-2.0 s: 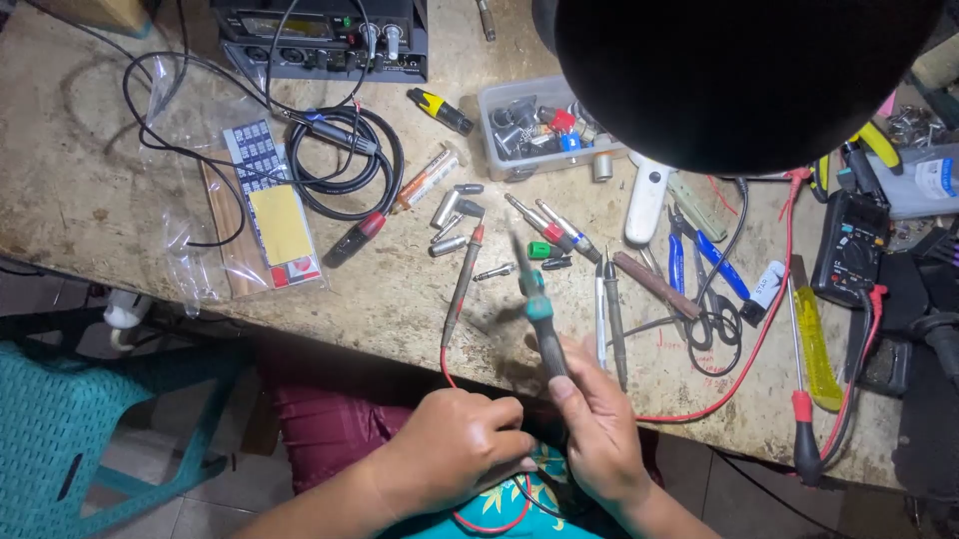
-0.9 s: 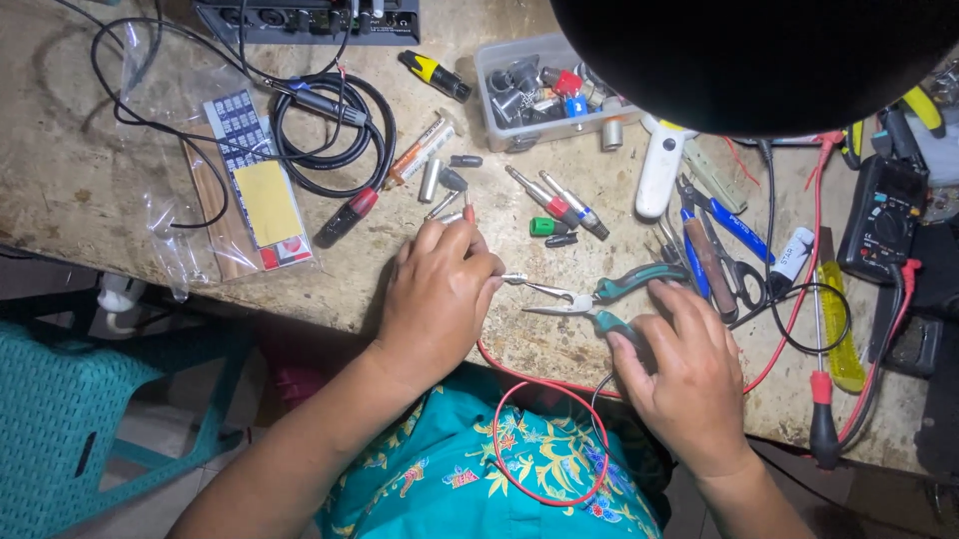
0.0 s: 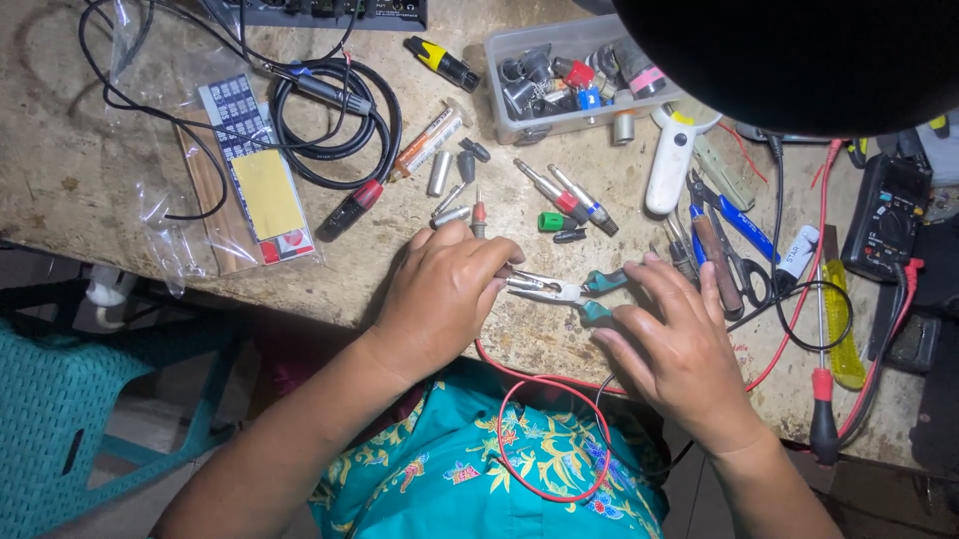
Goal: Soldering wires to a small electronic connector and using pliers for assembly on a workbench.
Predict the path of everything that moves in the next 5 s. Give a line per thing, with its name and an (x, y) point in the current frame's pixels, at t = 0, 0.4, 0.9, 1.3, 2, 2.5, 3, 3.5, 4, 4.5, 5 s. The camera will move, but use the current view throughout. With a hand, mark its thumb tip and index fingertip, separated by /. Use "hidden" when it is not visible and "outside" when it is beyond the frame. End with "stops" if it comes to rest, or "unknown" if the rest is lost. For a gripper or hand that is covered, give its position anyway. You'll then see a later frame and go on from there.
black soldering iron: hidden hidden hidden hidden outside outside outside (736, 316) (659, 323) (644, 322) (642, 320)
thin solder wire: hidden hidden (464, 367) (482, 377) hidden hidden hidden hidden (490, 296) stops
left hand: (493, 283)/(515, 265) (487, 268)/(508, 261) (489, 278)/(503, 266) (489, 363)/(459, 326) (459, 342)/(447, 335) (470, 291)/(464, 297) (474, 302)/(473, 298) (477, 303)/(472, 304) (486, 300)/(484, 303) stops
right hand: (599, 343)/(614, 318) (593, 337)/(616, 322) (591, 338)/(615, 320) (595, 345)/(616, 312) outside/(955, 358) outside outside (772, 327)/(754, 313) (678, 333)/(678, 319) (664, 332)/(663, 320) (661, 330)/(662, 318)

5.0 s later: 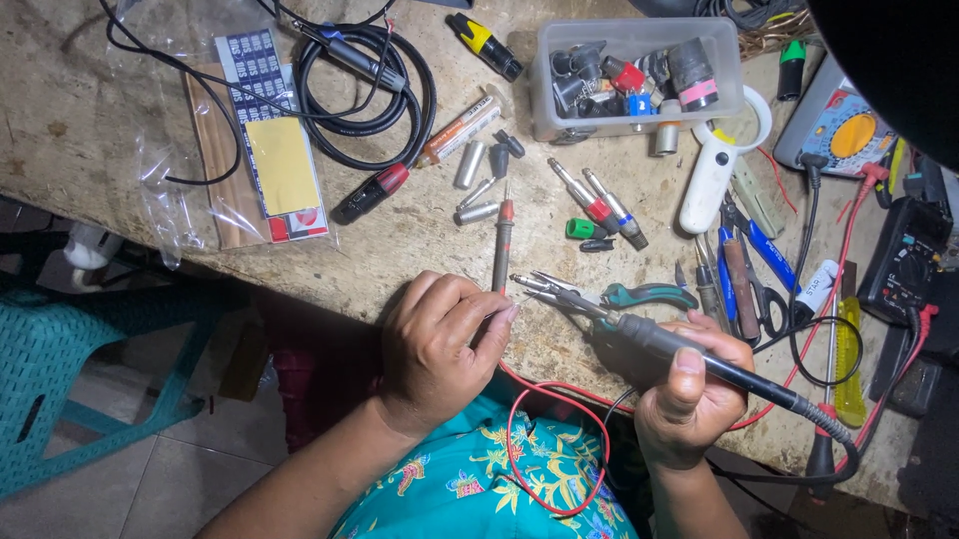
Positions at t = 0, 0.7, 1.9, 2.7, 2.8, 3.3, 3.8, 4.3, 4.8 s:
black soldering iron: (670, 341) (667, 340) (668, 340) (667, 340) (669, 342) (668, 340) (697, 342) (815, 381) outside
left hand: (508, 305)/(507, 306) (507, 301)/(505, 304) (517, 317)/(510, 305) (513, 313)/(510, 301) (514, 312)/(511, 300) (515, 311)/(509, 302) (514, 311)/(511, 296) (506, 310)/(501, 303) (397, 320)/(387, 318)
right hand: (690, 354)/(688, 341) (687, 355)/(685, 339) (689, 354)/(688, 339) (687, 353)/(685, 338) (691, 357)/(689, 341) (688, 354)/(686, 339) (722, 359)/(713, 338) (861, 429)/(842, 402) outside

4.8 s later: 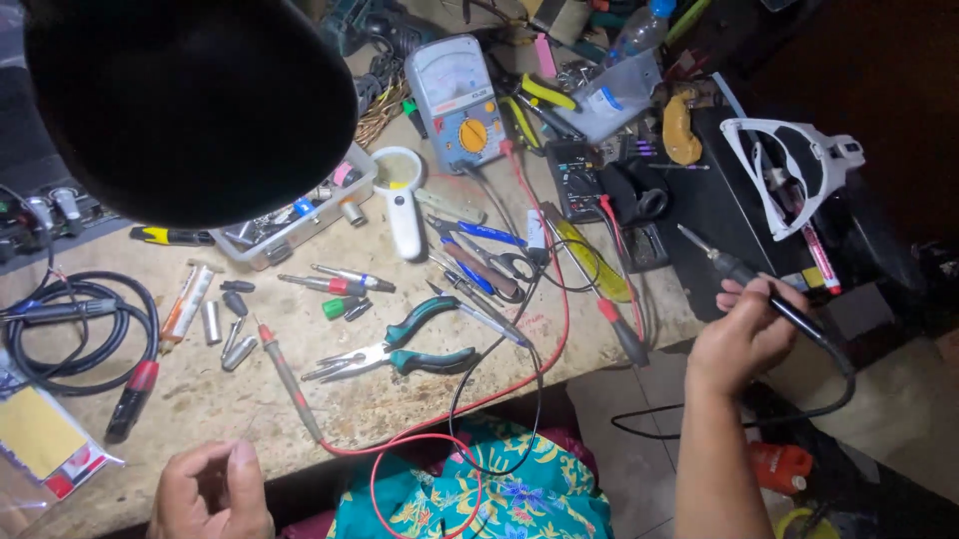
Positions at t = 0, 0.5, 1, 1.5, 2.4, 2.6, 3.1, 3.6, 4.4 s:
teal-handled needle-nose pliers: (393, 349) (393, 349) (393, 349) (393, 349) (393, 349) (393, 349) (406, 332) (418, 314) (424, 311)
black soldering iron: (749, 280) (709, 221) (697, 218) (697, 218) hidden hidden hidden hidden hidden
red multimeter probe: (289, 382) (289, 382) (289, 382) (289, 382) (300, 405) (303, 416) (331, 430) (343, 433) (338, 434)
black multimeter probe: (487, 307) (487, 307) (508, 299) (570, 280) (394, 327) (390, 324) (414, 326) (422, 314) (416, 400)
left hand: (242, 446)/(233, 450) outside outside (290, 406)/(311, 372) (280, 397)/(302, 374) (285, 400)/(298, 378) (343, 398)/(320, 388) (349, 396)/(334, 383) (333, 412)/(332, 390)
right hand: (762, 289)/(761, 280) (699, 226)/(696, 217) (507, 320)/(517, 294) (574, 307)/(589, 286) (406, 354)/(387, 339) (406, 362)/(385, 342) (411, 362)/(405, 341) (412, 341)/(411, 321) (409, 403)/(406, 383)

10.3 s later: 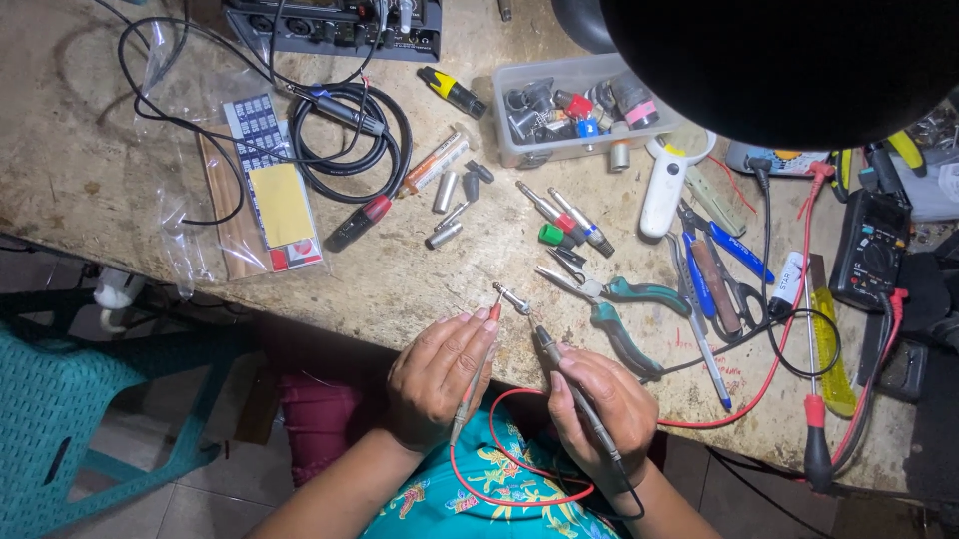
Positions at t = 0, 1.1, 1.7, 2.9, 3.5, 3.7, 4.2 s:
red multimeter probe: (474, 374) (472, 376) (470, 377) (472, 373) (473, 374) (472, 387) (593, 423)
black multimeter probe: (577, 392) (577, 394) (578, 393) (578, 394) (579, 396) (594, 406) (621, 414)
left hand: (489, 345)/(493, 325) (486, 349)/(491, 327) (484, 350)/(492, 327) (485, 347)/(491, 321) (484, 345)/(491, 322) (492, 345)/(492, 331) (550, 367)/(548, 337)
right hand: (555, 379)/(561, 363) (557, 382)/(564, 364) (557, 381)/(564, 363) (555, 381)/(562, 364) (556, 381)/(563, 366) (569, 398)/(573, 370) (581, 428)/(598, 408)

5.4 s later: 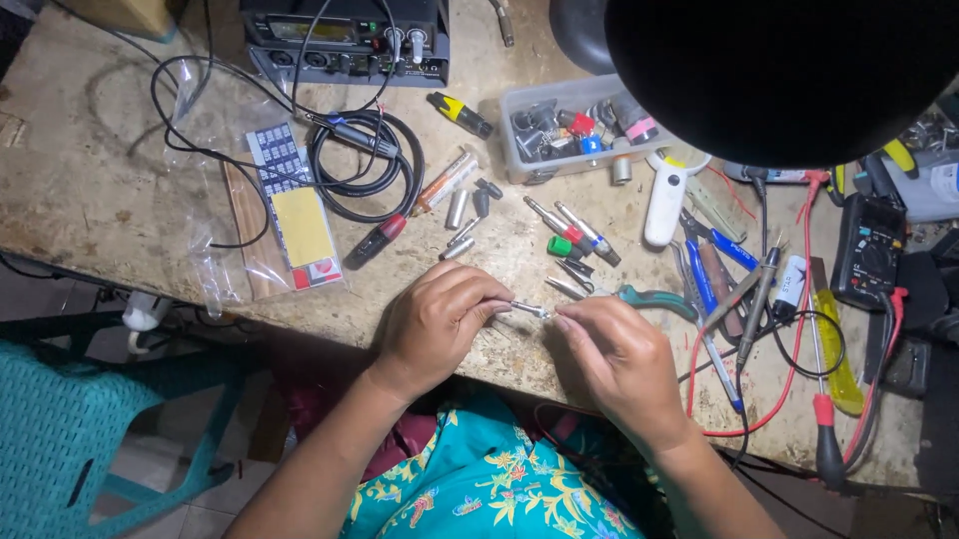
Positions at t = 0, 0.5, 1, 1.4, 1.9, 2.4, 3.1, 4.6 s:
small silver audio jack plug: (527, 308) (522, 316) (521, 315) (521, 317) (523, 318) (533, 324) (528, 320) (601, 212)
left hand: (507, 301)/(508, 301) (499, 299)/(508, 299) (502, 304)/(513, 300) (495, 304)/(515, 295) (511, 308)/(506, 303) (518, 303)/(507, 304) (559, 157)/(569, 161) (598, 155)/(578, 146)
right hand: (557, 325)/(555, 313) (542, 343)/(542, 329) (542, 350)/(557, 324) (621, 350)/(652, 333) (528, 343)/(547, 311) (541, 343)/(550, 332) (558, 359)/(565, 334) (616, 217)/(617, 218)

